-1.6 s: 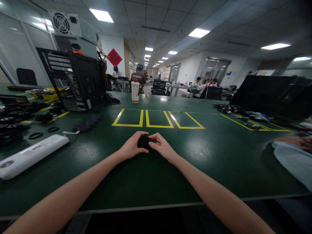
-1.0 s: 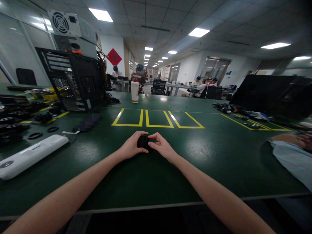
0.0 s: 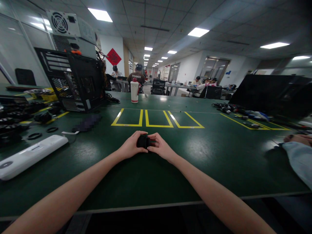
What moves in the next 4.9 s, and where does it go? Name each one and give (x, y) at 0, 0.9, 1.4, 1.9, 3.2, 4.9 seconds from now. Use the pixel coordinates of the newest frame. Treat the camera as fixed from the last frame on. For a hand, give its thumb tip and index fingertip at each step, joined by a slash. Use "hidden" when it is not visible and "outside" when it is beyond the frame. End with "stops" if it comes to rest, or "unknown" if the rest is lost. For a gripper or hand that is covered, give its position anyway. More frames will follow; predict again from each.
black threaded lens ring: (148, 142) (147, 142) (148, 142) (148, 142) (153, 146) hidden
left hand: (147, 151)/(148, 134) (147, 151)/(148, 134) (147, 151)/(148, 134) (147, 151)/(148, 134) (144, 143)/(142, 132) unknown
right hand: (148, 148)/(148, 138) (149, 143)/(148, 137) (149, 144)/(149, 138) (148, 148)/(149, 138) (150, 154)/(150, 139) outside/(63, 197)

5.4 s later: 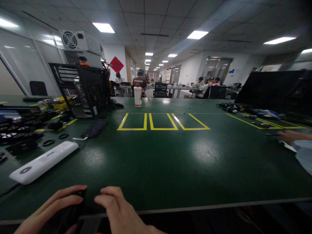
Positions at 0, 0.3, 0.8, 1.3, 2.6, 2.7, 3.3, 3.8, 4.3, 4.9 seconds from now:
black cylindrical lens barrel: hidden hidden (148, 141) (154, 140) (152, 142) stops
right hand: outside/(96, 194) (164, 194)/(158, 177) (157, 142)/(157, 138) (158, 140)/(157, 136) (159, 145)/(157, 138) stops

